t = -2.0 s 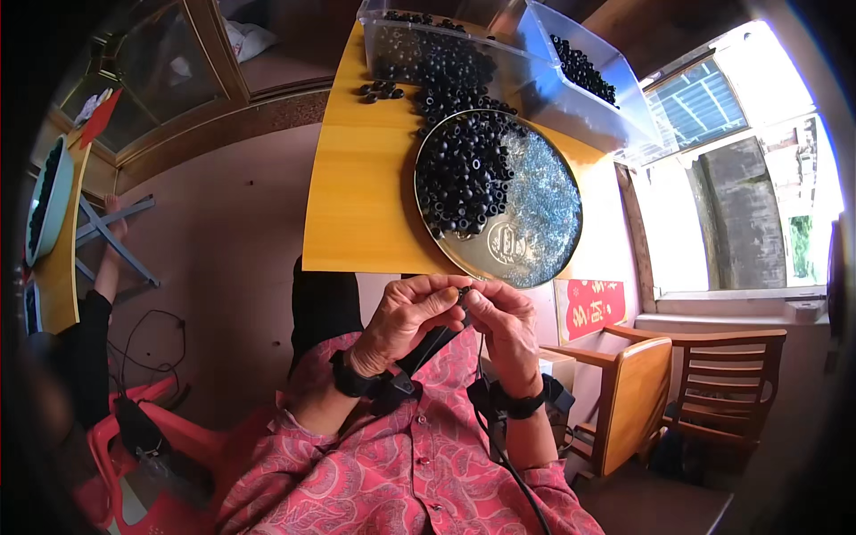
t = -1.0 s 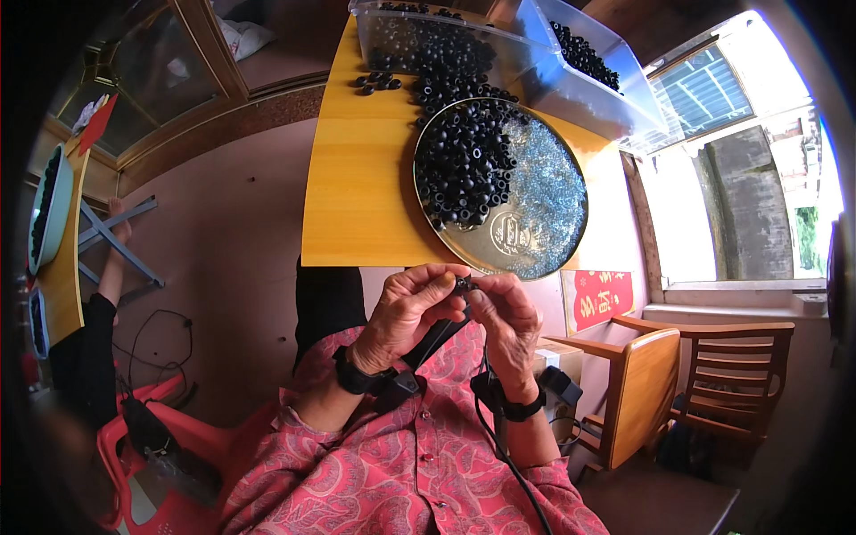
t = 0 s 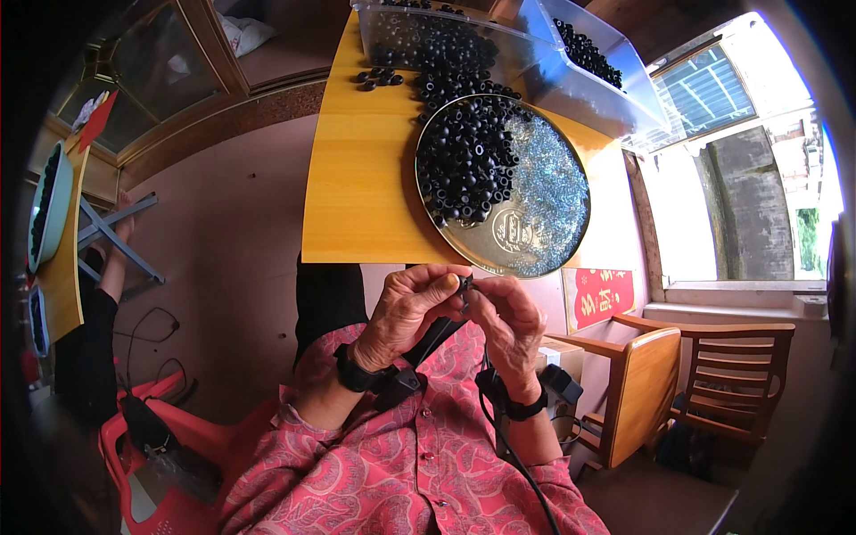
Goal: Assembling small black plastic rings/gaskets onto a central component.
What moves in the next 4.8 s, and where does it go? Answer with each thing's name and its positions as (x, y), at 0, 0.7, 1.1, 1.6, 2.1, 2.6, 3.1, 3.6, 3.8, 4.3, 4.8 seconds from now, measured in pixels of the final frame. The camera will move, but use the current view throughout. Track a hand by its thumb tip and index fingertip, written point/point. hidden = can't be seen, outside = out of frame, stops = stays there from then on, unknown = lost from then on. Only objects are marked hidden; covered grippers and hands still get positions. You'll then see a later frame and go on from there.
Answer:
black plastic cord-lock piece: (464, 285) (464, 288) (463, 291) (464, 297) (462, 301) (464, 306) (460, 299) (455, 306) (460, 298) (466, 304) (471, 302)
left hand: (449, 280)/(465, 271) (451, 282)/(463, 276) (451, 282)/(465, 281) (461, 290)/(470, 287) (454, 288)/(461, 286) (457, 296)/(463, 296) (450, 298)/(458, 294) (447, 294)/(439, 272) (452, 293)/(447, 278) (466, 329)/(472, 284) (475, 331)/(475, 278)
right hand: (472, 297)/(476, 287) (470, 301)/(476, 292) (472, 303)/(473, 295) (473, 307)/(474, 300) (470, 308)/(472, 303) (470, 311)/(474, 308) (465, 312)/(467, 295) (453, 324)/(449, 295) (455, 319)/(457, 290) (462, 317)/(469, 296) (464, 314)/(470, 289)

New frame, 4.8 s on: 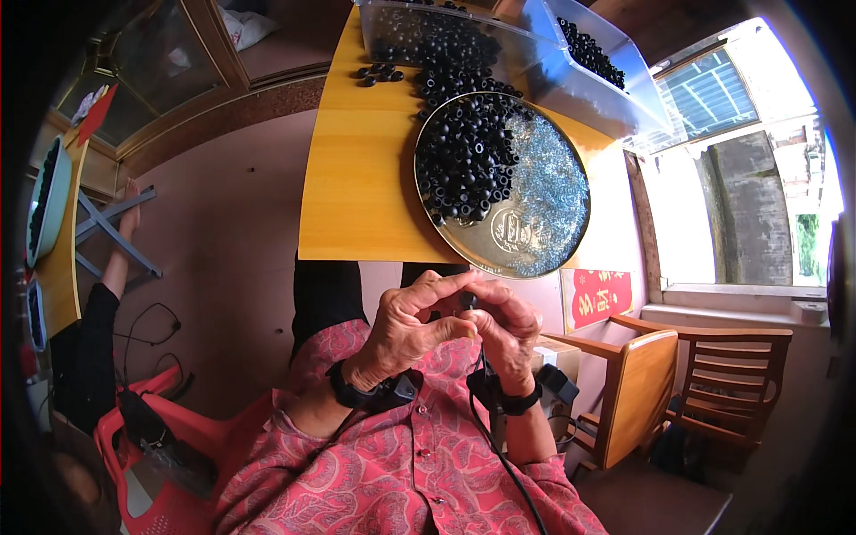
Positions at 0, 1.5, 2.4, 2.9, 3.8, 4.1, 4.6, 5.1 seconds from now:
left hand: (472, 330)/(473, 277) (464, 304)/(478, 283) (461, 317)/(462, 295) (455, 311)/(460, 296) (453, 312)/(460, 296) (455, 312)/(460, 297) (456, 305)/(462, 293) (467, 304)/(478, 285)
right hand: (461, 314)/(468, 288) (473, 315)/(476, 280) (480, 315)/(486, 306) (477, 317)/(485, 310) (470, 316)/(481, 302) (466, 313)/(465, 278) (468, 307)/(461, 283) (473, 306)/(469, 283)

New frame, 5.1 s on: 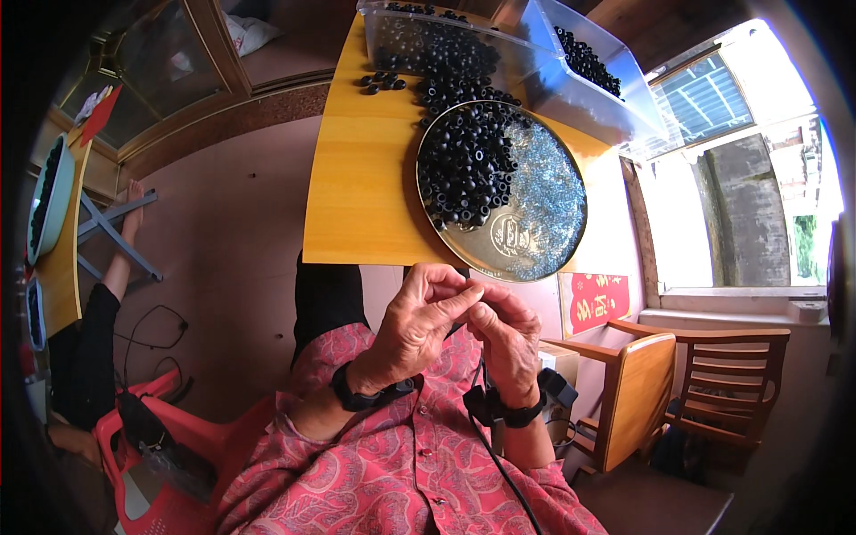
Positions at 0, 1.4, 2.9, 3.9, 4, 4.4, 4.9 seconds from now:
black plastic barrel housing: hidden hidden hidden hidden hidden (434, 227) (465, 247)
left hand: (469, 307)/(479, 287) (478, 339)/(485, 289) (454, 75)/(459, 88) (420, 210)/(417, 207) (429, 221)/(424, 213) (445, 233)/(432, 224) (461, 242)/(460, 240)
right hand: (474, 309)/(471, 286) (469, 328)/(477, 303) (489, 307)/(480, 291) (497, 306)/(490, 294) (499, 304)/(491, 291) (523, 294)/(515, 283) (604, 304)/(598, 284)

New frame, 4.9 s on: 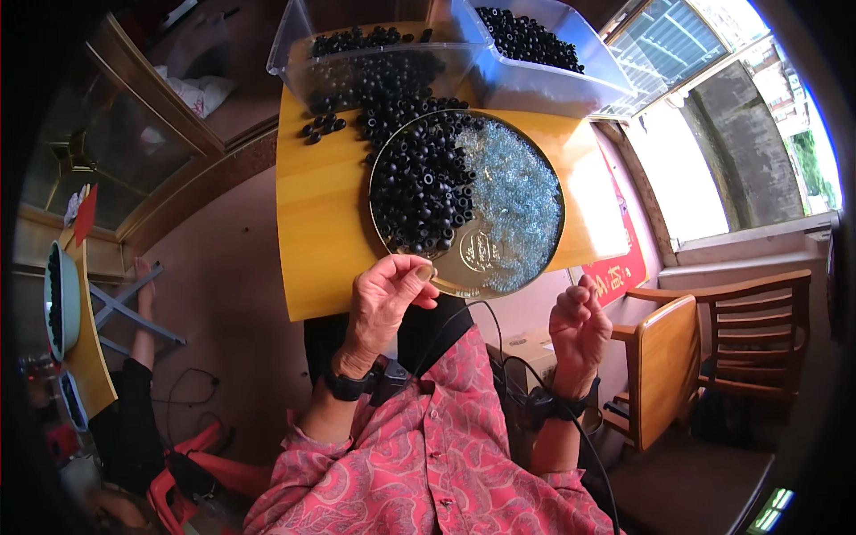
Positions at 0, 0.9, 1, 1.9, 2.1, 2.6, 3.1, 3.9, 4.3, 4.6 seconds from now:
black plastic barrel housing: (432, 273) hidden hidden hidden hidden (450, 309) (437, 293) stops
left hand: (426, 271)/(427, 267) (509, 364)/(519, 362) (515, 370)/(526, 370) (488, 385)/(512, 375) (483, 376)/(494, 374) (440, 307)/(457, 297) (425, 296)/(436, 280) (427, 293)/(438, 276) stops
right hand: (594, 295)/(583, 275) (506, 298)/(497, 287) (506, 293)/(495, 282) (509, 257)/(509, 251) (516, 255)/(515, 252) (499, 256)/(497, 241) (503, 260)/(505, 255) (498, 272)/(502, 270) (493, 272)/(496, 270) (485, 286)/(484, 285)

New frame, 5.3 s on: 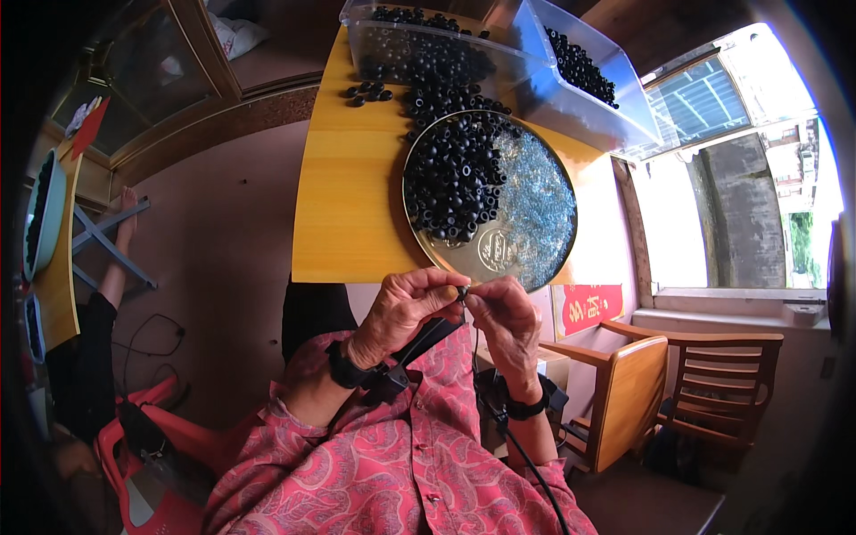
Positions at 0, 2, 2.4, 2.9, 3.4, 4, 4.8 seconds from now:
black plastic barrel housing: (461, 292) hidden (426, 279) (425, 279) (425, 278) (432, 278) (452, 288)
black plastic ring insert: hidden (459, 247) (459, 247) (459, 247) (454, 249) (452, 262) (466, 276)
right hand: (470, 298)/(476, 295) (472, 261)/(473, 254) (476, 262)/(477, 252) (479, 256)/(475, 240) (458, 256)/(461, 243) (457, 269)/(457, 257) (474, 282)/(479, 264)

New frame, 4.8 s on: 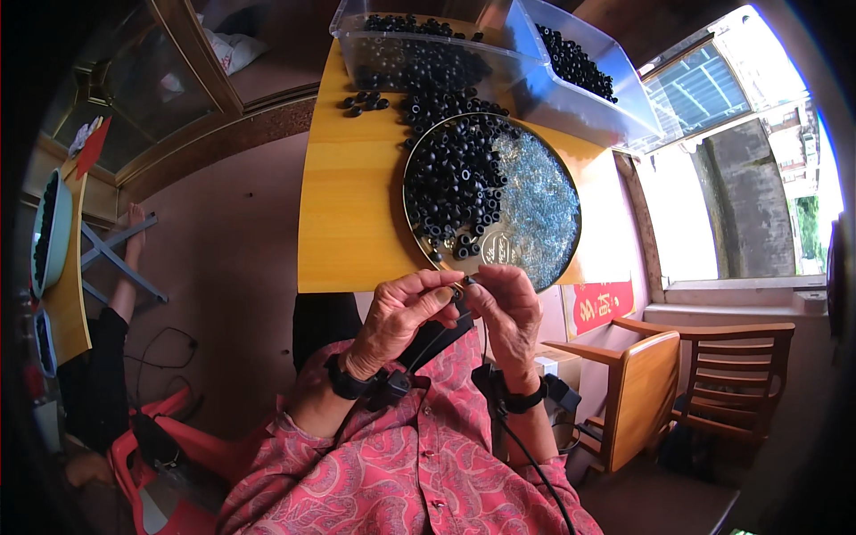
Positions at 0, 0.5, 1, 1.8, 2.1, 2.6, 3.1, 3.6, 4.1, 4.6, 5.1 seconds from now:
black plastic ring insert: (469, 281) (470, 282) (472, 286) (463, 293) (464, 295) (465, 297) (463, 301) (463, 302) stops
left hand: (443, 291)/(457, 275) (446, 293)/(458, 281) (447, 298)/(460, 287) (439, 289)/(455, 279) (439, 291)/(456, 279) (441, 299)/(451, 285) (441, 296)/(457, 288) stops
right hand: (478, 286)/(481, 268) (472, 294)/(475, 275) (478, 291)/(476, 275) (465, 303)/(469, 292) (465, 305)/(468, 293) (467, 305)/(469, 295) (469, 309)/(468, 299) (470, 311)/(469, 298) stops

